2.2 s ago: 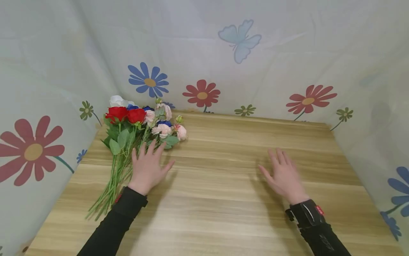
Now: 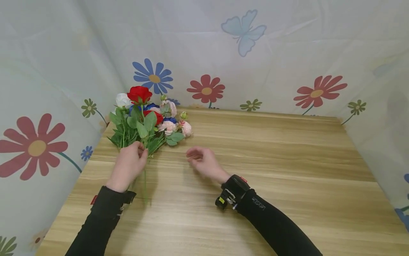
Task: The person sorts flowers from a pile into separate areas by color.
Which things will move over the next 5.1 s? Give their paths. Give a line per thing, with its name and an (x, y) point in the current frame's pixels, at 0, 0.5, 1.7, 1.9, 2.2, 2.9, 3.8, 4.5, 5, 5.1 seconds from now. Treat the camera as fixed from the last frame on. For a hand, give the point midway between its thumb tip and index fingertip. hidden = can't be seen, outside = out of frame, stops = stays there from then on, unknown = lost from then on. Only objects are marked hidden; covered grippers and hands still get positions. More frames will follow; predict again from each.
red rose: (142, 122) (165, 116) (204, 116) (207, 116) (207, 118) (211, 120) (233, 121) (275, 126) (304, 135) (310, 137)
left hand: (151, 150) (174, 144) (210, 141) (212, 142) (213, 143) (215, 143) (236, 158) (265, 162) (278, 163) (280, 165)
right hand: (192, 157) (199, 158) (211, 157) (211, 158) (210, 160) (212, 163) (229, 159) (267, 161) (299, 166) (310, 168)

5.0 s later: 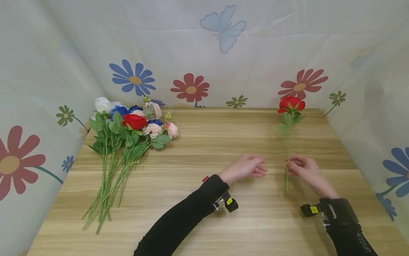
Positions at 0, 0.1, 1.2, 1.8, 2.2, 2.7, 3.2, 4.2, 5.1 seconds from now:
red rose: (289, 129) (295, 131) (304, 136) stops
white rose: (104, 121) (104, 121) (104, 121) (104, 121) (104, 121) (104, 121) (104, 121) (105, 123) (121, 108)
left hand: (266, 159) (268, 160) (275, 167) (241, 154) (203, 149) (165, 154) (130, 157) (108, 172) (114, 153)
right hand: (286, 160) (296, 161) (313, 164) (266, 147) (231, 146) (197, 149) (178, 160) (174, 163) (183, 159)

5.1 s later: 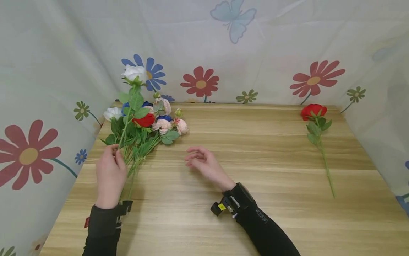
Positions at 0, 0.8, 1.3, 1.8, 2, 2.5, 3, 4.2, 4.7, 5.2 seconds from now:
white rose: (132, 104) (207, 103) (226, 113) (229, 116) (231, 119) (243, 124) (263, 129) (278, 133) (281, 132) (281, 131)
left hand: (125, 147) (192, 145) (213, 156) (220, 161) (221, 160) (227, 153) (235, 153) (240, 157) (236, 157) (217, 154)
right hand: (192, 155) (216, 145) (220, 141) (223, 142) (225, 143) (241, 148) (263, 152) (285, 158) (287, 157) (259, 148)

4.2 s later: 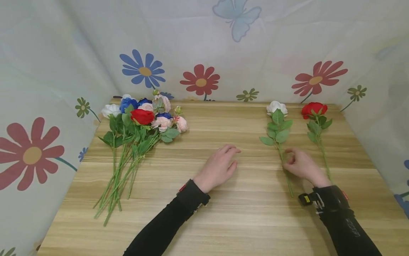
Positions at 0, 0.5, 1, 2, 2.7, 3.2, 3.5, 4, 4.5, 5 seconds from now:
red rose: (138, 134) (138, 134) (138, 134) (138, 134) (138, 134) (134, 133) (133, 131) (149, 120) (200, 110) (205, 108)
left hand: (241, 156) (237, 155) (217, 153) (142, 155) (136, 172) (134, 165) (132, 160) (150, 150) (200, 139) (214, 136)
right hand: (285, 157) (287, 156) (259, 147) (211, 149) (211, 150) (211, 151) (211, 151) (212, 150) (219, 148) (221, 155)

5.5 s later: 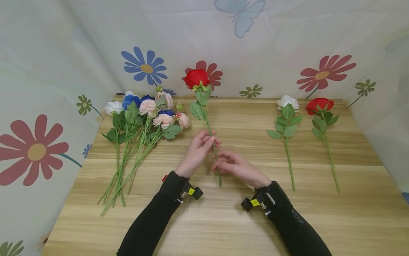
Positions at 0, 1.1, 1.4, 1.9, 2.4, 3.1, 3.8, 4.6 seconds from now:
red rose: (204, 110) (213, 114) (224, 111) (255, 108) (293, 104) (339, 108) (313, 124) (307, 123)
left hand: (219, 135) (219, 140) (214, 144) (205, 147) (198, 149) stops
right hand: (218, 160) (227, 154) (240, 151) (272, 145) (308, 142) (348, 145) (331, 159) (322, 156)

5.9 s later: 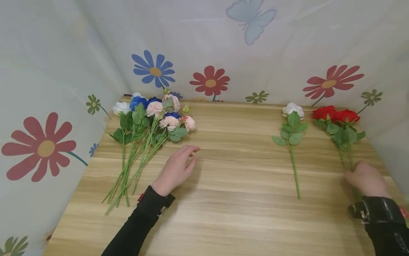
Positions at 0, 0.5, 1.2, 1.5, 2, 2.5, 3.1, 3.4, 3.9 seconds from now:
blue rose: (137, 119) (137, 119) (137, 119) (137, 119) (137, 119) (137, 119) (138, 120) (137, 118) (134, 109)
left hand: (202, 153) (196, 151) (167, 147) (148, 148) (138, 163) (134, 164) (134, 161) (135, 160) (133, 156)
right hand: (351, 170) (318, 146) (252, 141) (232, 144) (214, 148) (204, 150) stops

